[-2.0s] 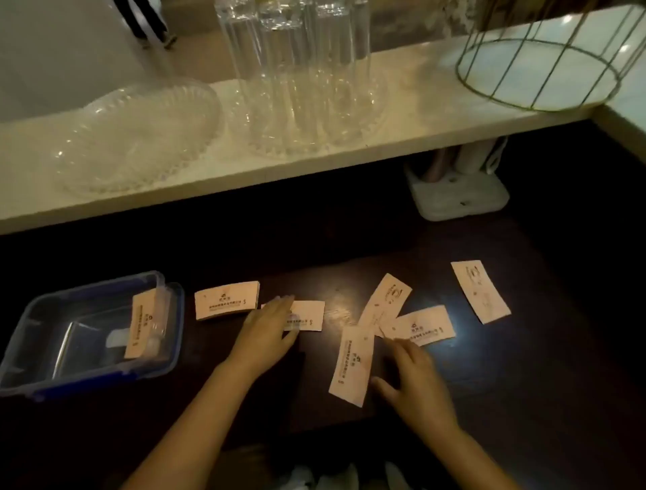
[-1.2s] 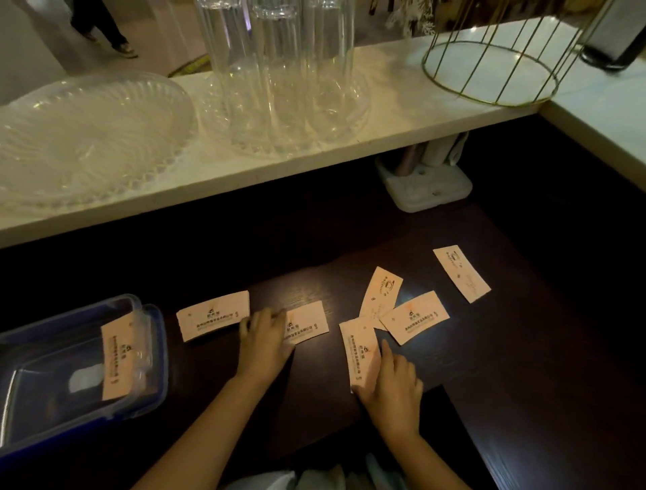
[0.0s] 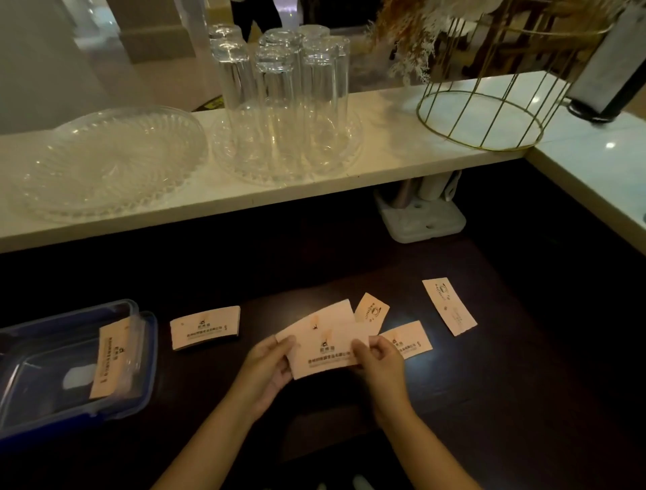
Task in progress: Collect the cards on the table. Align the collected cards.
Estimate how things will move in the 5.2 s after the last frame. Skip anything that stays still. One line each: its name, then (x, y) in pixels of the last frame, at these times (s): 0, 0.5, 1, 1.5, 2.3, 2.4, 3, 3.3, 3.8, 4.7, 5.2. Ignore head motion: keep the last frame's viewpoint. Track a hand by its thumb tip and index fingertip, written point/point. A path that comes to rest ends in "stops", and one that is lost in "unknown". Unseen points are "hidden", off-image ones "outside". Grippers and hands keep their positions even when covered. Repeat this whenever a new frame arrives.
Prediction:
peach printed card: (313, 322) (290, 333) (295, 329) (318, 320) (303, 315) (303, 313) (288, 314) (257, 325) (250, 324) hidden hidden
peach printed card: (328, 350) (301, 361) (307, 359) (312, 344) (303, 335) (304, 333) hidden hidden hidden hidden hidden
peach printed card: (406, 340) (397, 346) (409, 319) (342, 348) (325, 340) (326, 337) (311, 317) (283, 326) (277, 321) hidden hidden
peach card with handwritten back: (449, 306) (449, 306) (449, 306) (449, 306) (427, 307) (416, 317) (312, 347) (283, 355) (278, 351) hidden hidden
peach card with handwritten back: (369, 313) (369, 313) (369, 313) (369, 313) (369, 313) (369, 313) (368, 322) (362, 323) (372, 306) (317, 352) (316, 364)
left hand: (295, 342)/(301, 333) (280, 362)/(280, 347) (289, 357)/(287, 345) (311, 351)/(310, 340) (297, 347)/(295, 336) (298, 344)/(295, 333) (286, 347)/(279, 334) (256, 361)/(250, 347) (252, 358)/(245, 345) (281, 350)/(291, 338) (284, 359)/(286, 346)
right hand: (352, 343)/(352, 348) (401, 344)/(433, 334) (426, 329)/(430, 323) (414, 334)/(424, 330) (445, 321)/(442, 320) (438, 327)/(432, 320) (367, 315)/(374, 296) (359, 351)/(372, 309) (398, 296)/(392, 296) (324, 355)/(333, 290) (333, 363)/(328, 335)

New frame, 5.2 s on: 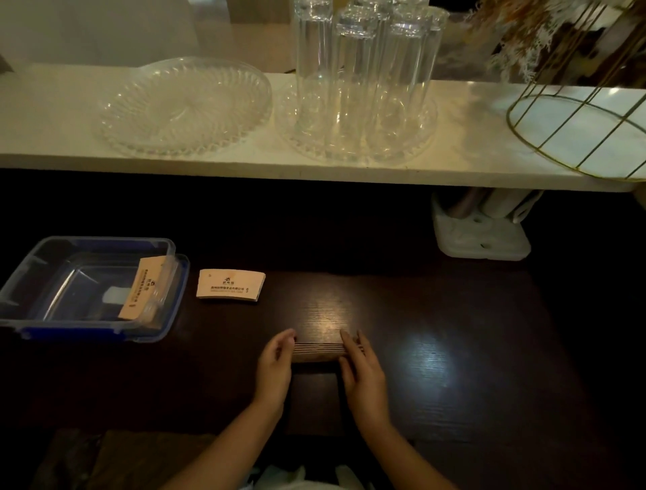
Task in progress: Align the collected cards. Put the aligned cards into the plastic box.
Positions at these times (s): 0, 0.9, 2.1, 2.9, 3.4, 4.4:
peach card with handwritten back: (321, 353) (287, 327) (230, 294) hidden hidden (268, 330)
stack of peach cards: (230, 285) (230, 285) (235, 291) (270, 339) (273, 345) (272, 331)
left hand: (291, 337)/(296, 326) (260, 333)/(254, 313) (218, 294)/(221, 285) (244, 315)/(254, 316) (241, 325)/(258, 321) (268, 336)/(268, 326)
right hand: (339, 356)/(340, 328) (310, 320)/(317, 314) (259, 299)/(266, 288) (287, 353)/(291, 320) (286, 362)/(294, 323) (283, 330)/(283, 318)

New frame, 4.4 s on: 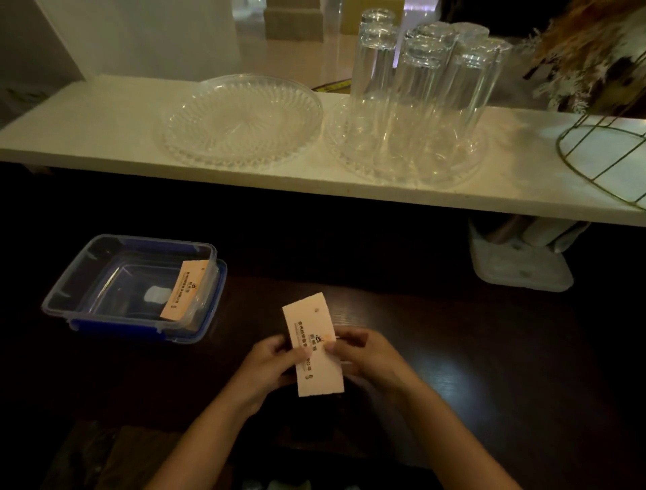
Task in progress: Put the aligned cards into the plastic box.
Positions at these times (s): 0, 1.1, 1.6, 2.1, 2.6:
peach card with handwritten back: (313, 345) (124, 268) (160, 290) (168, 295) (166, 293)
stack of peach cards: (313, 345) (119, 266) (153, 287) (161, 292) (160, 291)
left hand: (308, 349)/(308, 339) (118, 269)/(119, 263) (151, 289)/(157, 286) (159, 290)/(168, 282) (157, 283)/(167, 277)
right hand: (325, 345)/(324, 333) (177, 274)/(179, 250) (159, 294)/(181, 265) (166, 296)/(186, 268) (168, 297)/(187, 269)

